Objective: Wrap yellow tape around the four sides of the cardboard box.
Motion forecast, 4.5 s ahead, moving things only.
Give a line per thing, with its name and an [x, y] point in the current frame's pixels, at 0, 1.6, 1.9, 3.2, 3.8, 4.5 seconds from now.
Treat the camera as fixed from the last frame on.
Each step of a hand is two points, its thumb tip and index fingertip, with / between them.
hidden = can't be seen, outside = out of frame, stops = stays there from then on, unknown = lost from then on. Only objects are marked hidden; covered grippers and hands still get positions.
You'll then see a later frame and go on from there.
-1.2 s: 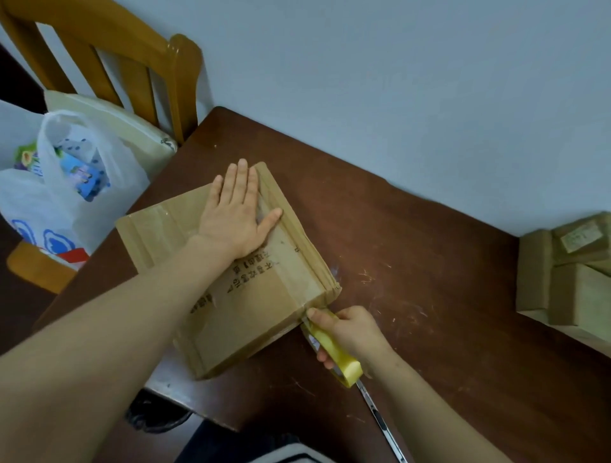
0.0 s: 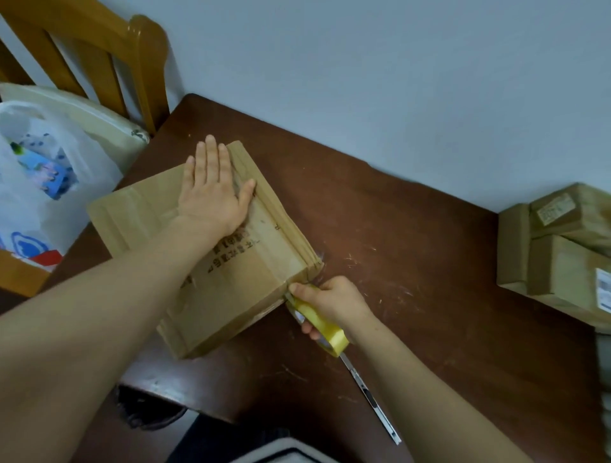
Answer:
brown cardboard box with shipping label: [206, 250] [218, 278] [166, 238] [209, 248] [214, 268] [212, 263]
yellow tape roll: [317, 325] hidden [278, 146] [199, 103] [196, 144] [308, 338]
left hand: [250, 175]/[214, 143] [244, 210]/[215, 125] [258, 251]/[186, 108] [187, 182]/[154, 119] [243, 289]/[201, 193] [250, 282]/[206, 187]

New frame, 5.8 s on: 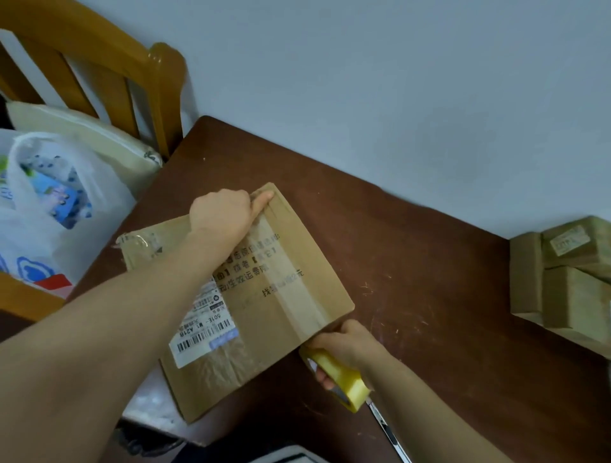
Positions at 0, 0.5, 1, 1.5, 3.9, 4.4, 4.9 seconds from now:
brown cardboard box with shipping label: [237, 296] [242, 305] [227, 293] [233, 270] [200, 349] [182, 320] [203, 314]
yellow tape roll: [334, 377] [335, 380] [330, 367] [333, 365] [319, 246] [306, 297] [306, 349]
left hand: [273, 192]/[239, 217] [276, 201]/[238, 229] [306, 240]/[276, 199] [351, 279]/[328, 235] [279, 369]/[223, 238] [236, 306]/[187, 172] [243, 324]/[244, 205]
right hand: [304, 349]/[310, 349] [309, 346]/[316, 351] [310, 331]/[314, 338] [309, 319]/[304, 333] [230, 223]/[263, 218] [242, 190]/[277, 260] [279, 301]/[290, 324]

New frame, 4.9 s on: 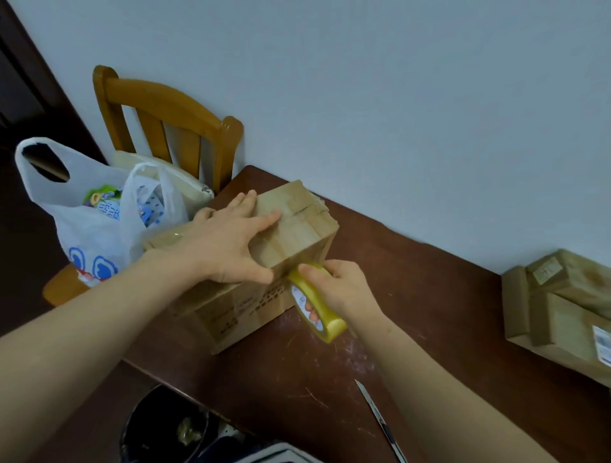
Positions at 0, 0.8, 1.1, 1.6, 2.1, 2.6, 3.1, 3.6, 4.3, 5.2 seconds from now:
brown cardboard box with shipping label: [248, 267] [246, 266] [234, 295] [237, 300] [245, 298] [241, 304] [233, 292] [235, 283] stops
yellow tape roll: [316, 303] [313, 276] [261, 239] [252, 246] [345, 392] [329, 385] [322, 369] [323, 369] [315, 362] [322, 304]
left hand: [274, 275]/[281, 201] [273, 245]/[269, 183] [239, 234]/[241, 214] [261, 299]/[209, 241] [264, 301]/[215, 239] [278, 222]/[244, 199] [290, 255]/[259, 231] [322, 291]/[299, 263] [289, 250]/[261, 226] [272, 258]/[293, 227]
right hand: [299, 265]/[305, 285] [292, 237]/[294, 255] [257, 240]/[256, 220] [245, 225]/[254, 262] [338, 367]/[340, 392] [310, 350]/[312, 370] [303, 331]/[305, 355] [300, 334]/[300, 357] [299, 330]/[315, 336] [297, 262]/[304, 260]

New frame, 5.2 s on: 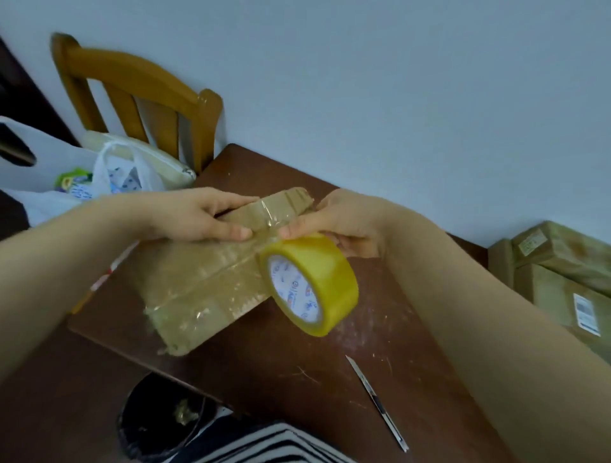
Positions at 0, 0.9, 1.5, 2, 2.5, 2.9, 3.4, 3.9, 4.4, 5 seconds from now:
brown cardboard box with shipping label: [215, 267] [200, 202] [199, 192] [195, 190] [198, 189] [221, 187] [222, 183] [222, 183] [223, 188] [223, 188]
yellow tape roll: [307, 284] [265, 255] [246, 246] [221, 242] [221, 242] [221, 242] [221, 242] [228, 247] [225, 249] [219, 252]
silver utility knife: [377, 403] [377, 403] [377, 403] [377, 403] [377, 399] [359, 232] [262, 135] [265, 137] [240, 173] [229, 193]
left hand: [254, 238]/[276, 204] [212, 208]/[226, 130] [229, 196]/[250, 143] [227, 188]/[251, 142] [216, 194]/[244, 130] [233, 209]/[267, 152] [210, 188]/[206, 160] [239, 205]/[231, 201] [232, 205]/[231, 212] [228, 203]/[225, 213]
right hand: [280, 240]/[287, 239] [246, 216]/[253, 241] [241, 225]/[242, 227] [358, 319]/[356, 314] [381, 406]/[382, 391] [353, 240]/[343, 233] [265, 147]/[256, 148] [266, 148]/[257, 145] [243, 179]/[247, 196] [277, 195]/[268, 209]

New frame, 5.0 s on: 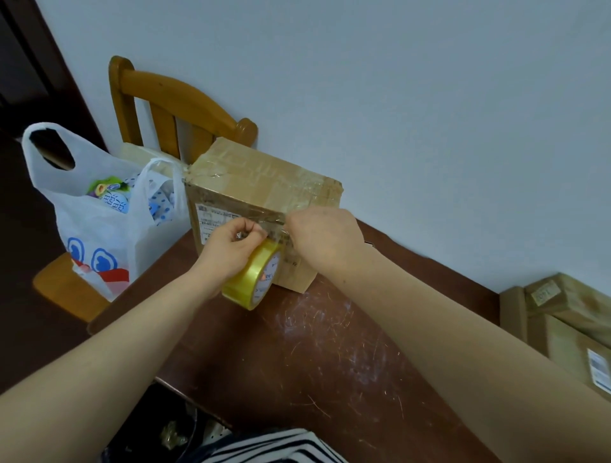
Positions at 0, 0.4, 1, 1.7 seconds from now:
yellow tape roll: [253, 273] [240, 272] [245, 272] [239, 289]
silver utility knife: [282, 221] [297, 249] [350, 357] [350, 357]
left hand: [266, 227]/[264, 237] [262, 228]/[254, 239] [267, 230]/[264, 234] [260, 254]/[259, 256]
right hand: [315, 225]/[307, 238] [311, 242]/[320, 253] [314, 318]/[316, 319] [269, 210]/[267, 175]

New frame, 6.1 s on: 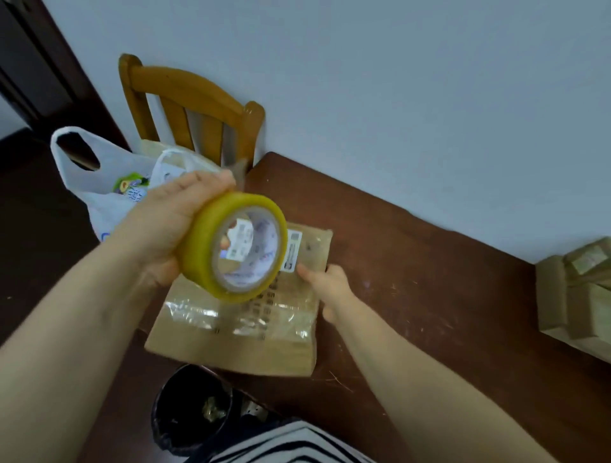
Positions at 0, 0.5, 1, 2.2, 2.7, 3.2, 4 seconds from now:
yellow tape roll: [233, 246] [293, 253] [326, 302] [287, 335] [288, 342] [293, 342] outside
left hand: [233, 175]/[244, 185] [293, 200]/[294, 206] [313, 194]/[308, 198] [313, 236]/[305, 242] [328, 228]/[324, 238] [333, 243]/[316, 243] [334, 260]/[323, 241]
right hand: [295, 266]/[304, 267] [265, 298]/[286, 284] [304, 289]/[306, 302] [290, 317]/[279, 330] [290, 323]/[279, 342] [293, 318]/[288, 341] [294, 431]/outside

